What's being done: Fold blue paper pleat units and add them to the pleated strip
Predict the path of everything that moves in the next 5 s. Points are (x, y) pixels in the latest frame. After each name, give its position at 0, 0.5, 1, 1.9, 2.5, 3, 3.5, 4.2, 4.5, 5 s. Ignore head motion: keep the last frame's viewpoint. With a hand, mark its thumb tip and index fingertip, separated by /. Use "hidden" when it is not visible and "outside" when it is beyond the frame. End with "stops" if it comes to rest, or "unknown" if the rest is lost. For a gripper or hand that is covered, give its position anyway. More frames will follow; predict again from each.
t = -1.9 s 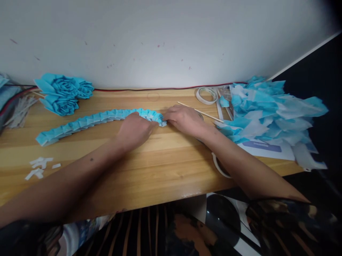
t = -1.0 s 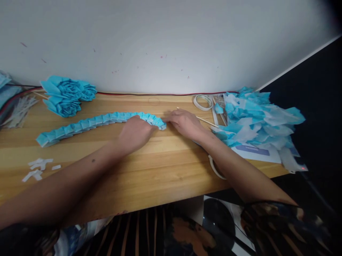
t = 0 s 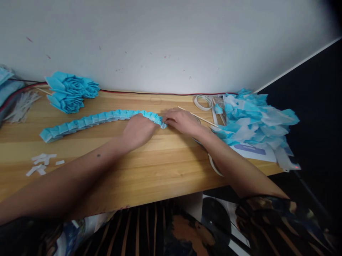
white-handled scissors: (210, 156) (210, 156) (210, 156) (210, 156) (210, 156) hidden hidden (216, 153) stops
left hand: (153, 125)/(157, 128) (153, 124)/(155, 127) (154, 127)/(155, 130) (155, 127)/(156, 130) (153, 129)/(156, 130) (155, 129)/(157, 130) (155, 128)/(156, 131) (157, 140)/(161, 141) (184, 132)/(179, 139) (187, 130)/(184, 133)
right hand: (166, 121)/(163, 125) (166, 121)/(163, 123) (176, 124)/(168, 126) (167, 131)/(161, 129) (181, 136)/(172, 133) (169, 119)/(165, 122) (168, 118)/(166, 121) (219, 165)/(210, 155) (219, 167)/(211, 156) (221, 162)/(211, 153)

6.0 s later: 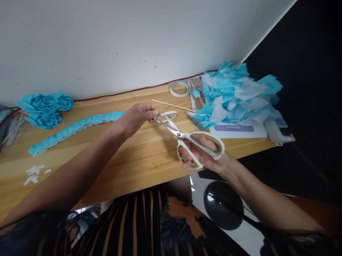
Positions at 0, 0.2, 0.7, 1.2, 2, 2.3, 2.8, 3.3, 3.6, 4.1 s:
white-handled scissors: (185, 138) (182, 137) (180, 139) (178, 140) (173, 145) stops
thin white tape roll: (167, 117) (166, 118) (165, 117) (164, 117) (136, 145) (134, 144) (146, 144) stops
small white tape piece: hidden hidden hidden hidden (140, 123) (135, 121) (144, 106) (140, 106) stops
left hand: (158, 114)/(156, 116) (159, 114)/(155, 117) (160, 117)/(156, 119) (151, 112)/(150, 117) (139, 120)/(133, 130) (131, 119)/(130, 121) (127, 130)/(133, 131) unknown
right hand: (197, 136)/(177, 142) (192, 134)/(174, 138) (182, 138)/(169, 138) (177, 140)/(169, 138) (147, 126)/(147, 126) (138, 121)/(140, 125) (146, 107)/(147, 109) (145, 113)/(140, 108) (144, 114)/(138, 108) (144, 115)/(136, 108)

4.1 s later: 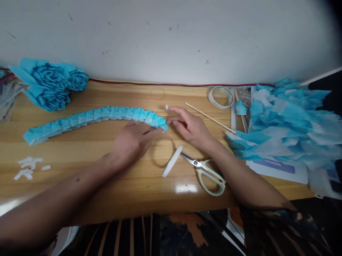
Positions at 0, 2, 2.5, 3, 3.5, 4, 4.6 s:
small white tape piece: (167, 107) hidden hidden (161, 130) stops
right hand: (173, 122)/(165, 110) (165, 127)/(165, 133) (165, 127)/(165, 133) (174, 121)/(175, 135) (172, 130)/(163, 133) (172, 131)/(164, 134) (179, 123)/(167, 121)

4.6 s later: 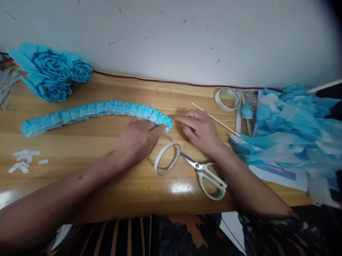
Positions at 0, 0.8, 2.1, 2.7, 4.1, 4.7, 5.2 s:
right hand: (184, 123)/(172, 120) (180, 122)/(167, 120) (179, 119)/(173, 121) (185, 118)/(170, 117) (174, 120)/(171, 123) (171, 117)/(167, 120) (174, 115)/(168, 117)

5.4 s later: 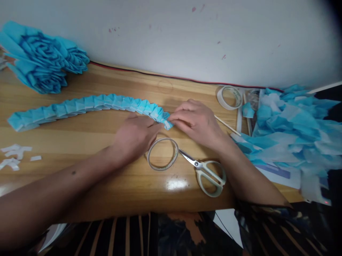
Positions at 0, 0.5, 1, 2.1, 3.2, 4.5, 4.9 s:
right hand: (174, 117)/(169, 123) (170, 118)/(169, 123) (174, 124)/(171, 128) (170, 126)/(170, 128) (171, 126)/(170, 127) (173, 118)/(170, 122) (169, 118)/(171, 121)

